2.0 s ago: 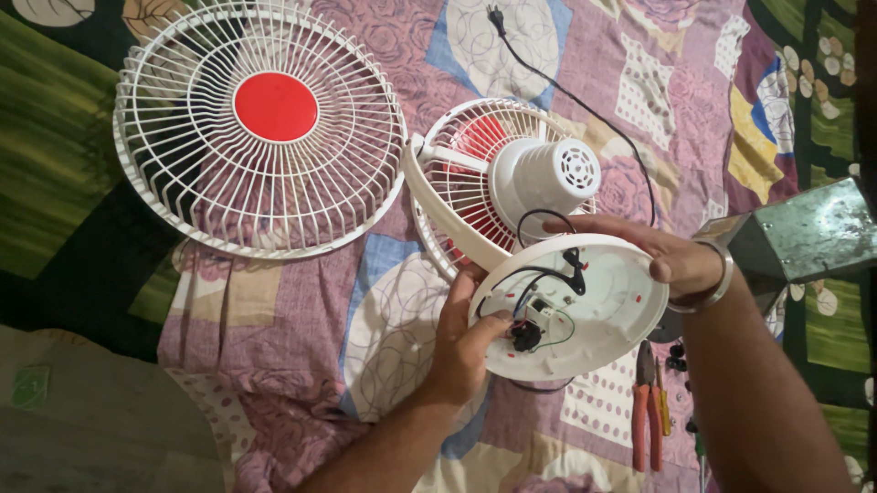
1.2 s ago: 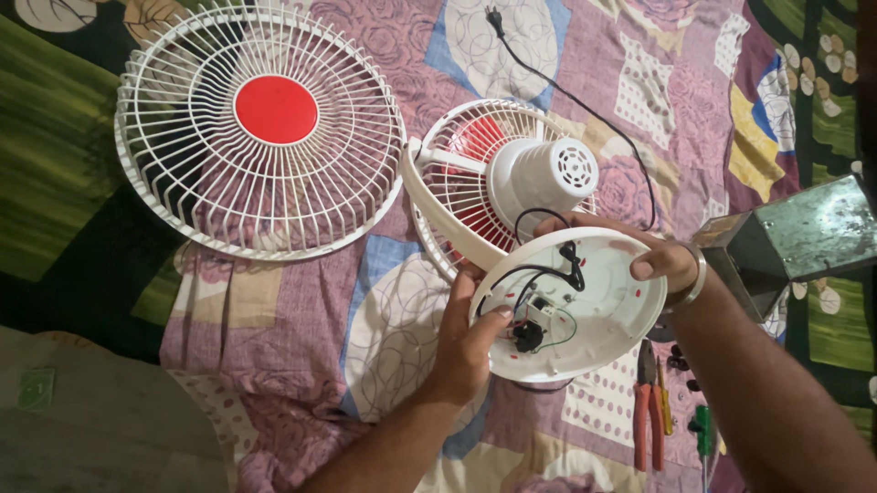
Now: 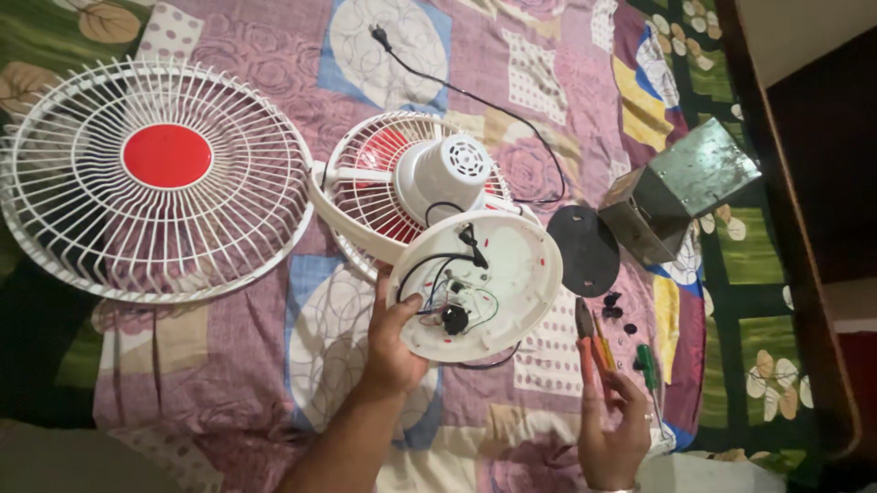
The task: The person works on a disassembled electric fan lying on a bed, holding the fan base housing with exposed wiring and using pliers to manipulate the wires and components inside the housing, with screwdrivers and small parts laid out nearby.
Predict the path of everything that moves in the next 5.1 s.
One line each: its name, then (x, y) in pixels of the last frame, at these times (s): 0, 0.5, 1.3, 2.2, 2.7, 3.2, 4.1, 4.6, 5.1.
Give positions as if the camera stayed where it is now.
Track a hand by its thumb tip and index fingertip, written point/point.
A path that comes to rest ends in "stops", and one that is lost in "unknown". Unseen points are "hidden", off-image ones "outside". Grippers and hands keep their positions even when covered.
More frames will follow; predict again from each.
left hand: (415, 303)/(406, 247) (410, 302)/(408, 247) (409, 305)/(404, 258) (416, 307)/(413, 258) (441, 310)/(435, 275) (439, 307)/(436, 268) (433, 304)/(426, 263) stops
right hand: (591, 388)/(613, 373) (464, 283)/(465, 267) (440, 279)/(443, 270) (638, 357)/(640, 345) (642, 353)/(647, 346) (472, 290)/(478, 278) (455, 294)/(462, 276) (454, 298)/(463, 283) (461, 310)/(465, 282)

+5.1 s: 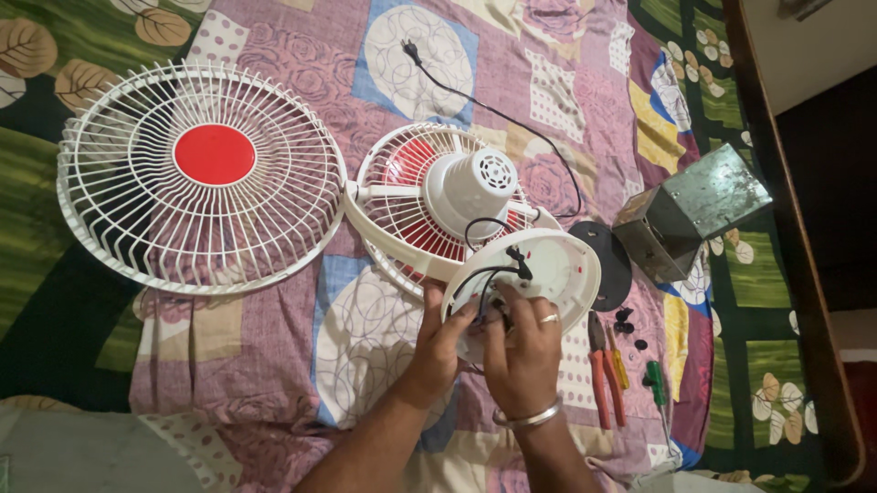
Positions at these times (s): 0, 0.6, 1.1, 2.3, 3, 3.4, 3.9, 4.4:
left hand: (468, 309)/(463, 274) (467, 306)/(463, 275) (466, 309)/(461, 275) (467, 319)/(453, 259) (404, 302)/(481, 278) (438, 324)/(482, 289) (428, 320)/(465, 285) (432, 318)/(469, 278)
right hand: (499, 315)/(504, 289) (490, 291)/(497, 279) (490, 292)/(496, 278) (514, 311)/(533, 292) (558, 307)/(554, 301) (557, 307)/(555, 299) (551, 305)/(547, 300) (554, 299)/(555, 292)

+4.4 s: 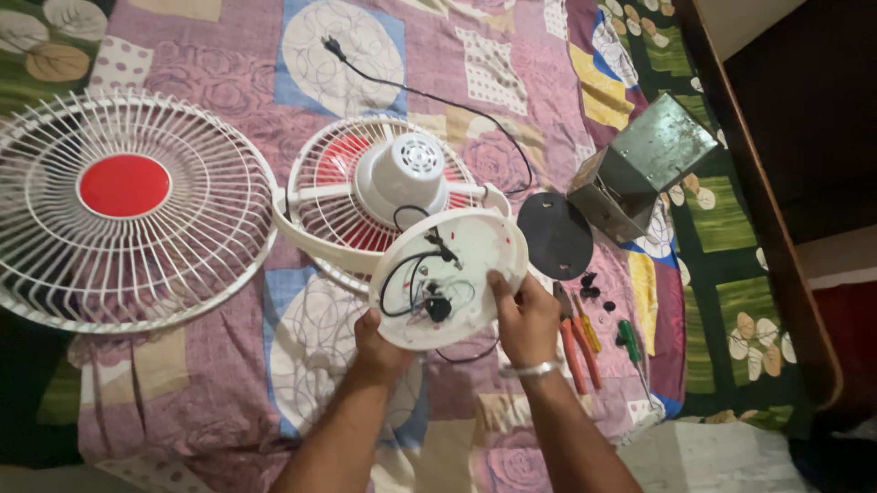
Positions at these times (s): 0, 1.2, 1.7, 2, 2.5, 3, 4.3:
left hand: (373, 314)/(413, 267) (377, 306)/(417, 274) (377, 306)/(422, 276) stops
right hand: (492, 274)/(495, 267) (601, 308)/(603, 303) (455, 274)/(458, 264) (449, 271)/(451, 262) (442, 270)/(449, 265) (453, 284)/(464, 293) (443, 272)/(452, 259)

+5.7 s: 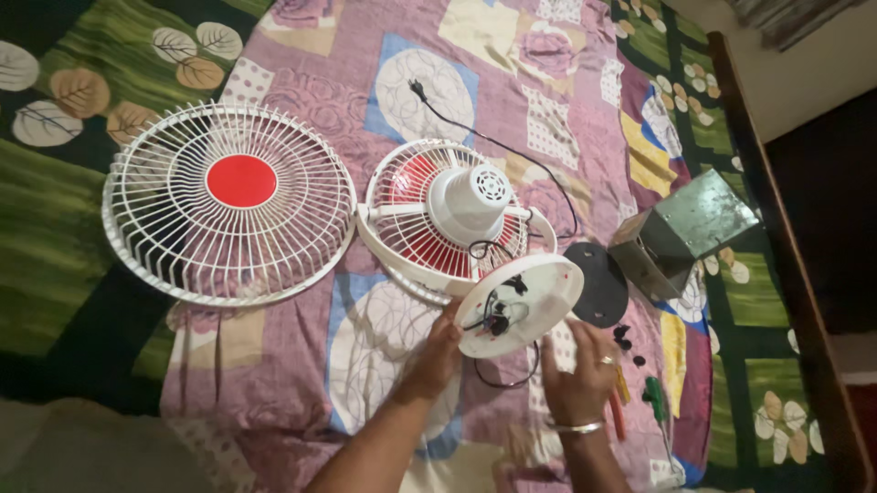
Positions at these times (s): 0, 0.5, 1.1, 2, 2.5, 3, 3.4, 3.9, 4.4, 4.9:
white fan base housing with exposed wiring: (518, 305) (524, 317) (550, 340) (550, 340) (541, 347) (526, 348) (527, 346) (526, 341) (516, 337) (514, 335)
red-handled pliers: (607, 386) (607, 386) (607, 386) (607, 386) (607, 386) (607, 386) (607, 386) (607, 386) (616, 376) (513, 393)
left hand: (453, 325)/(476, 297) (445, 360)/(457, 322) (506, 428)/(491, 391) (552, 467)/(501, 418) (531, 343)/(527, 328) (531, 358)/(511, 321) (587, 345)/(547, 325) (587, 340)/(553, 327) (559, 330)/(543, 328) (558, 330)/(539, 325)
right hand: (550, 342)/(570, 326) (601, 407)/(628, 397) (631, 432)/(651, 425) (654, 444)/(673, 432) (648, 438)/(666, 428) (629, 428)/(646, 422) (626, 421)/(643, 414) (624, 412)/(645, 402) (637, 400)/(634, 399) (545, 421)/(526, 414)

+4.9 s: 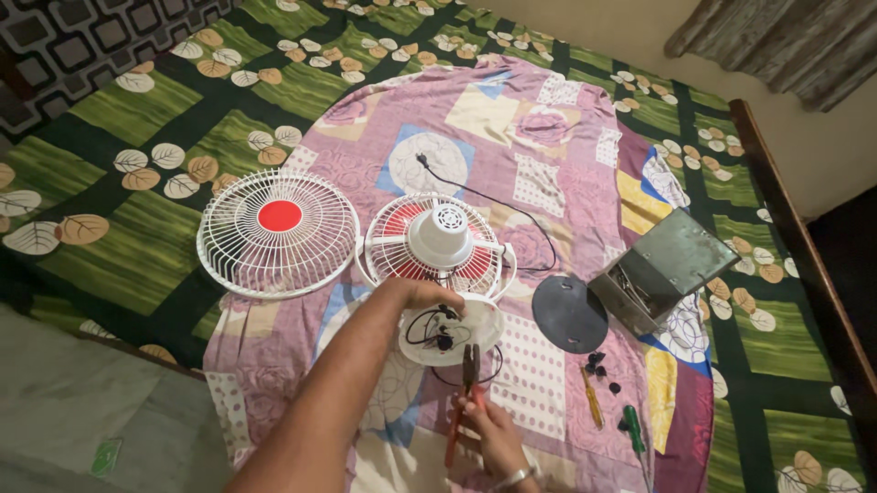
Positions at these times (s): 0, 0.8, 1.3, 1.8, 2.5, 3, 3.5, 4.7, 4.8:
red-handled pliers: (467, 397) (467, 366) stops
right hand: (472, 407)/(461, 402) (467, 370)/(458, 372) (468, 363)/(460, 366) (474, 354)/(452, 356) (467, 354)/(457, 366) (471, 352)/(448, 356) (468, 355)/(455, 367) stops

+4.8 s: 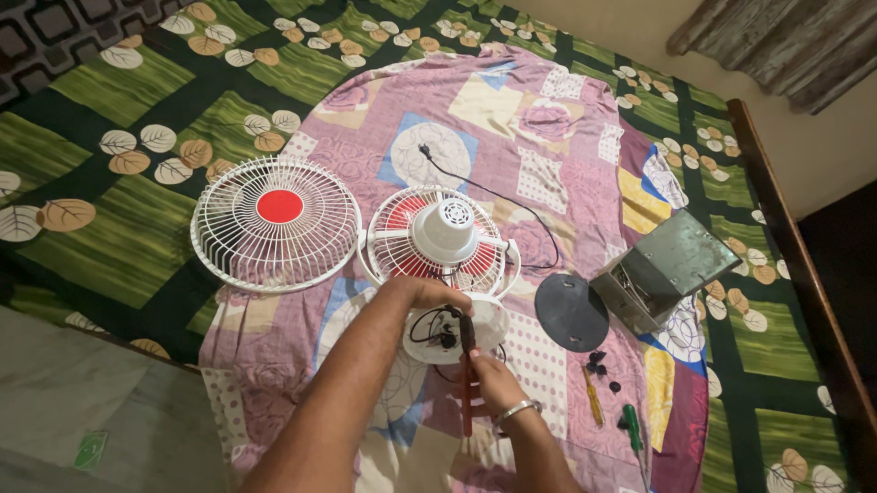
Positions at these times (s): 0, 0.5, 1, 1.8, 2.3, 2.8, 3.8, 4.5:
right hand: (476, 350)/(461, 368) (486, 349)/(464, 352) (475, 358)/(454, 364) (477, 345)/(463, 361) (483, 347)/(459, 359) (475, 347)/(463, 366) (480, 344)/(457, 356) (477, 360)/(450, 354)

